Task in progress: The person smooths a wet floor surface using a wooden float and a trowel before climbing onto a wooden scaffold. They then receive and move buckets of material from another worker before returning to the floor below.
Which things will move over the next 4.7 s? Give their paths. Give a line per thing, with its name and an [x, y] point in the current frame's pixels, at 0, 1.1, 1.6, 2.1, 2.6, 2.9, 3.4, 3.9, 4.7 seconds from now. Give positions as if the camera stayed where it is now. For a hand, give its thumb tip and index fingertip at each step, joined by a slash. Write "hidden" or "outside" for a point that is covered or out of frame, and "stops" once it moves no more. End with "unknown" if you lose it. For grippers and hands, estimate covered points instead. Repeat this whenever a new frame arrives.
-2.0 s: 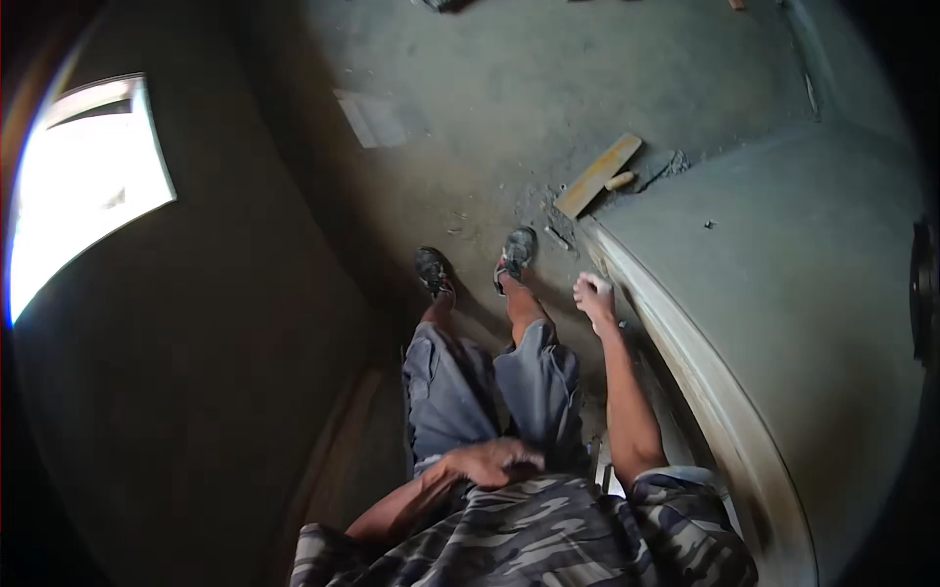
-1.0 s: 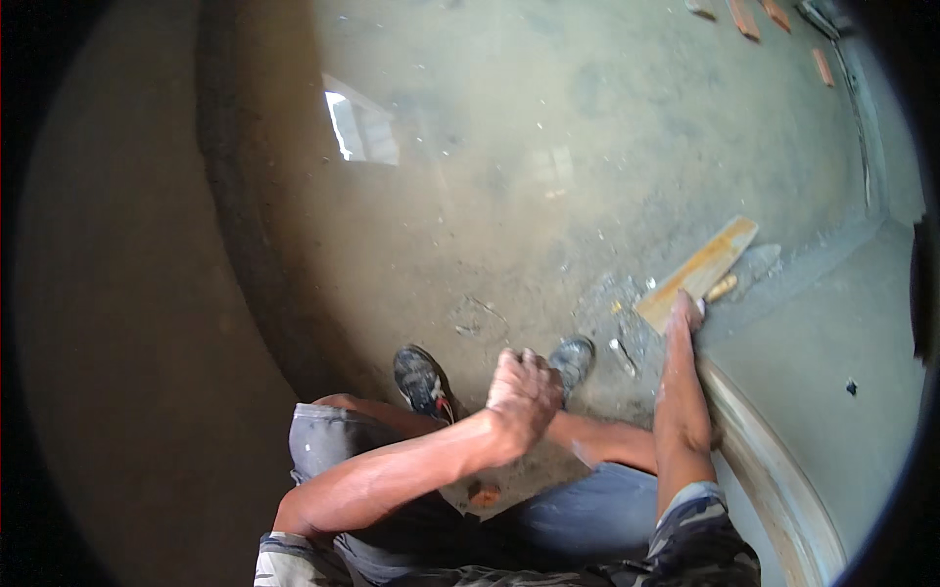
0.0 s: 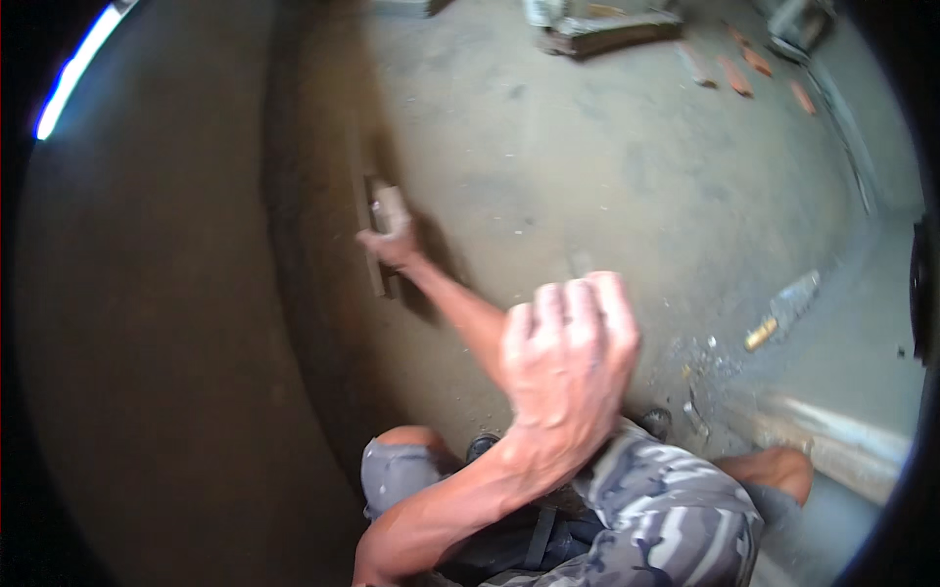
wooden float: [367, 213] [488, 224] [611, 273] [391, 240] [332, 214] [425, 186] [558, 252] [523, 240] [472, 195]
left hand: [601, 307]/[590, 309] [556, 449]/[556, 424] [542, 461]/[547, 438] [548, 459]/[552, 441] [536, 444]/[534, 433] [523, 439]/[527, 418] [526, 443]/[531, 428] [527, 441]/[531, 429] [527, 425]/[530, 410]
right hand: [368, 226]/[395, 183] [471, 243]/[516, 210] [577, 273]/[629, 284] [409, 269]/[448, 221] [381, 229]/[420, 189] [416, 208]/[461, 181] [542, 258]/[590, 243] [495, 251]/[548, 237] [451, 207]/[498, 184]

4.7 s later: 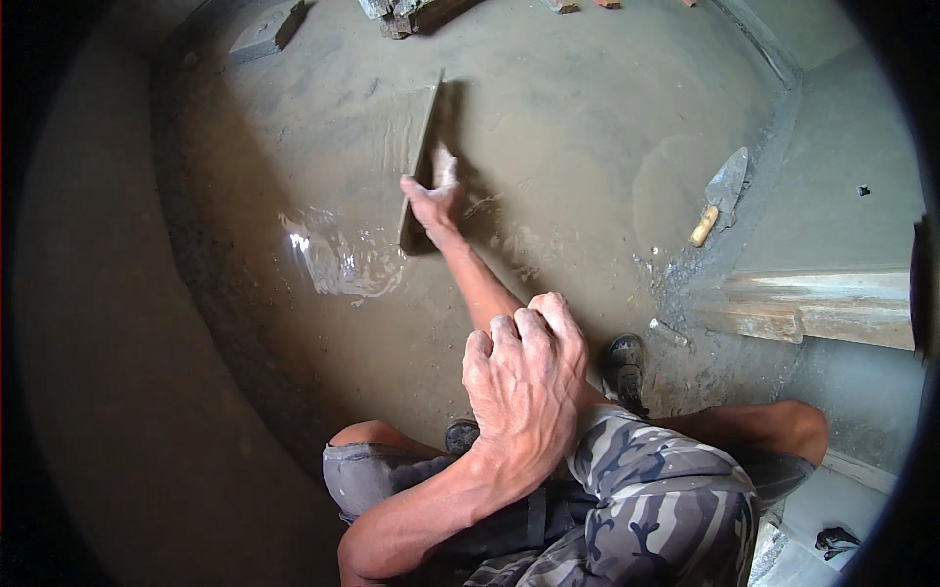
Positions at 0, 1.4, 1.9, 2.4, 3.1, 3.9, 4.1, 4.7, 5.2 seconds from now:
wooden float: [420, 164] [390, 149] [558, 188] [369, 205] [529, 199] hidden hidden [560, 199] [422, 222]
left hand: [539, 340]/[535, 325] [497, 315]/[487, 298] [516, 314]/[509, 305] [530, 321]/[523, 302] [529, 326]/[529, 312] [532, 317]/[529, 312] [538, 314]/[534, 308] [550, 325]/[548, 316] [550, 319]/[545, 310]
right hand: [405, 183]/[440, 147] [377, 164]/[419, 127] [545, 195]/[582, 183] [373, 227]/[399, 178] [533, 212]/[565, 187] unknown

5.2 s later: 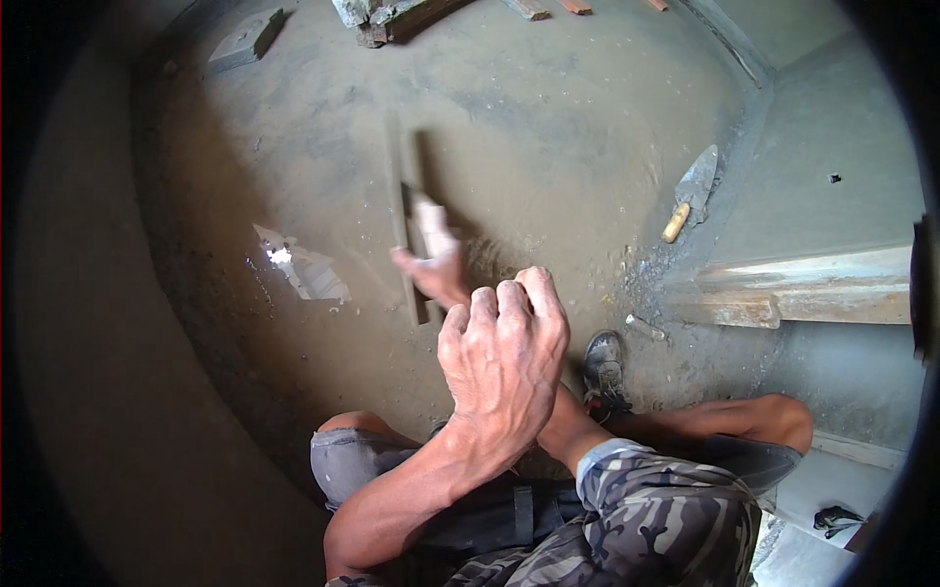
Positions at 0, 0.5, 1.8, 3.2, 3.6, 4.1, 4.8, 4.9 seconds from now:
wooden float: [402, 223] [464, 202] [343, 178] [373, 169] [513, 182] [549, 204] [443, 174] [479, 182]
left hand: [528, 306]/[523, 298] [521, 312]/[518, 297] [525, 301]/[519, 294] [532, 303]/[530, 292] [523, 303]/[522, 295] [547, 301]/[545, 295] [530, 306]/[527, 291] [528, 308]/[527, 295]
right hand: [402, 247]/[427, 201] [452, 220]/[479, 182] [349, 186]/[392, 147] [365, 190]/[391, 157] [495, 194]/[530, 176] [554, 212]/[593, 207] [446, 179]/[478, 153] [480, 187]/[513, 162]

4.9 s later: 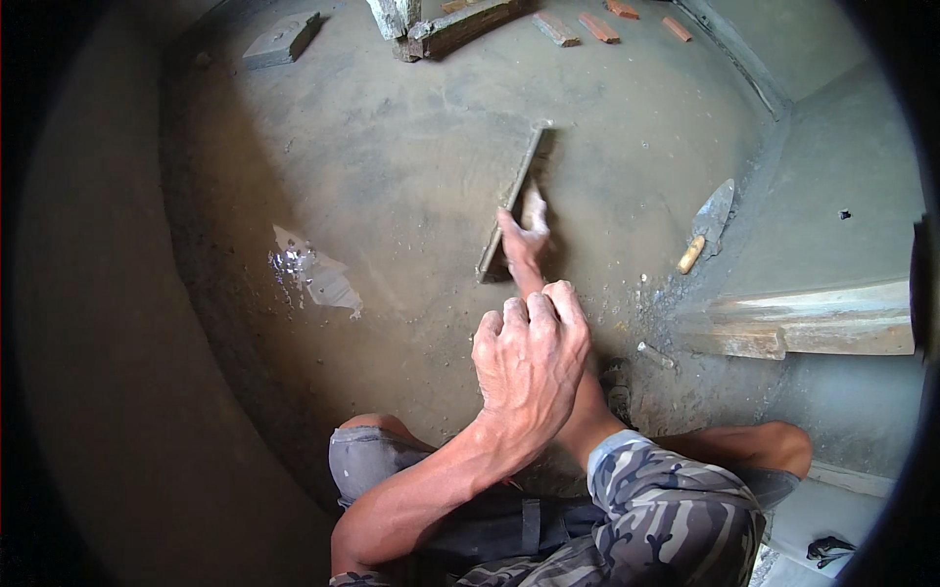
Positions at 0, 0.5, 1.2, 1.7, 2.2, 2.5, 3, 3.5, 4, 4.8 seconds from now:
wooden float: [510, 204] [622, 246] [444, 185] [597, 230] [503, 228] [409, 194] [565, 226] [524, 231] [326, 229] [603, 227]
left hand: [556, 326]/[556, 313] [562, 327]/[555, 309] [562, 320]/[558, 303] [556, 320]/[552, 316] [561, 315]/[557, 312] [562, 326]/[562, 311] [555, 324]/[555, 316] [570, 325]/[569, 316] stops
right hand: [510, 209]/[543, 187] [603, 257]/[637, 259] [431, 199]/[459, 166] [580, 237]/[611, 234] [496, 231]/[532, 203] [401, 212]/[426, 173] [556, 234]/[588, 225] [512, 242]/[548, 212] [343, 239]/[361, 196] [572, 248]/[608, 240]

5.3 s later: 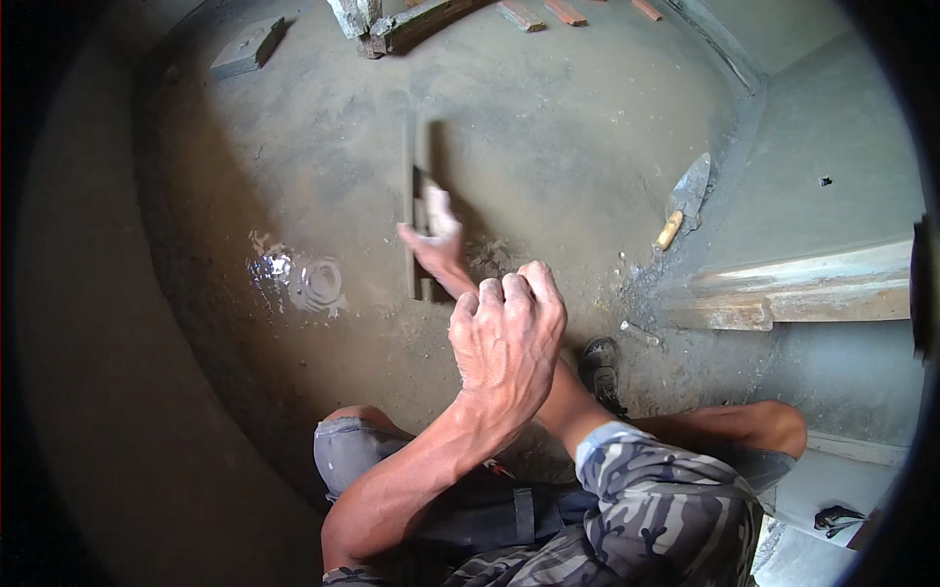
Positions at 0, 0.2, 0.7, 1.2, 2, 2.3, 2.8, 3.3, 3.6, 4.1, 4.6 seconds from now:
wooden float: [413, 210] [364, 198] [553, 207] [446, 238] [504, 215] [582, 241] [348, 235] [506, 228] [578, 252] [346, 255] [527, 231]
left hand: [515, 301]/[510, 289] [523, 291]/[516, 285] [519, 305]/[518, 296] [529, 309]/[528, 301] [522, 298]/[517, 294] [523, 309]/[519, 295] [503, 303]/[496, 288] [522, 310]/[518, 296] [529, 315]/[526, 307] [532, 313]/[523, 298] [543, 313]/[536, 305]
right hand: [397, 228]/[424, 185] [377, 210]/[398, 165] [537, 215]/[569, 204] [443, 245]/[469, 210] [493, 248]/[526, 233] [552, 265]/[588, 265] [351, 250]/[358, 208] [502, 247]/[522, 234] [555, 270]/[591, 266] [352, 285]/[369, 234] [513, 267]/[545, 250]

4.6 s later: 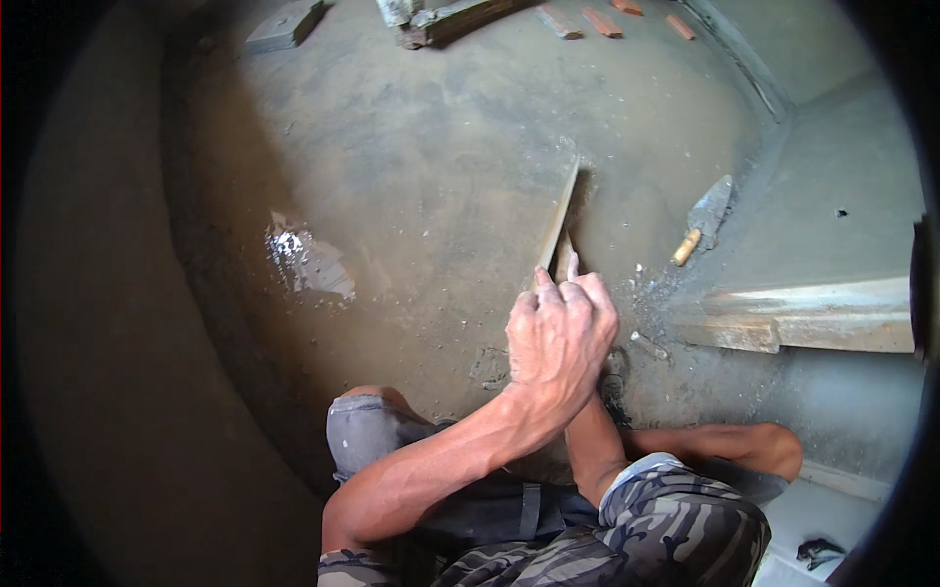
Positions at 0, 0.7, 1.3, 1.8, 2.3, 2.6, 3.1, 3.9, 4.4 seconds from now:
wooden float: [557, 233] [612, 233] [707, 182] [710, 256] [403, 144] [298, 159] [240, 299] [307, 299] [296, 256]
pointed steel trowel with wooden handle: [705, 219] [705, 219] [705, 219] [705, 219] [705, 219] [705, 219] [705, 219] [722, 220] [522, 160]
left hand: [575, 310]/[570, 302] [559, 297]/[557, 281] [559, 249]/[551, 248] [609, 263]/[616, 260] [510, 134]/[468, 149] [341, 168]/[319, 174] [258, 284]/[231, 276] [288, 340]/[265, 310] [276, 304]/[242, 291]
right hand: [540, 266]/[572, 254] [610, 251]/[640, 226] [732, 202]/[740, 169] [771, 261]/[766, 229] [501, 176]/[502, 78] [483, 224]/[456, 130] [607, 236]/[601, 221] [697, 244]/[709, 247] [487, 215]/[491, 216]

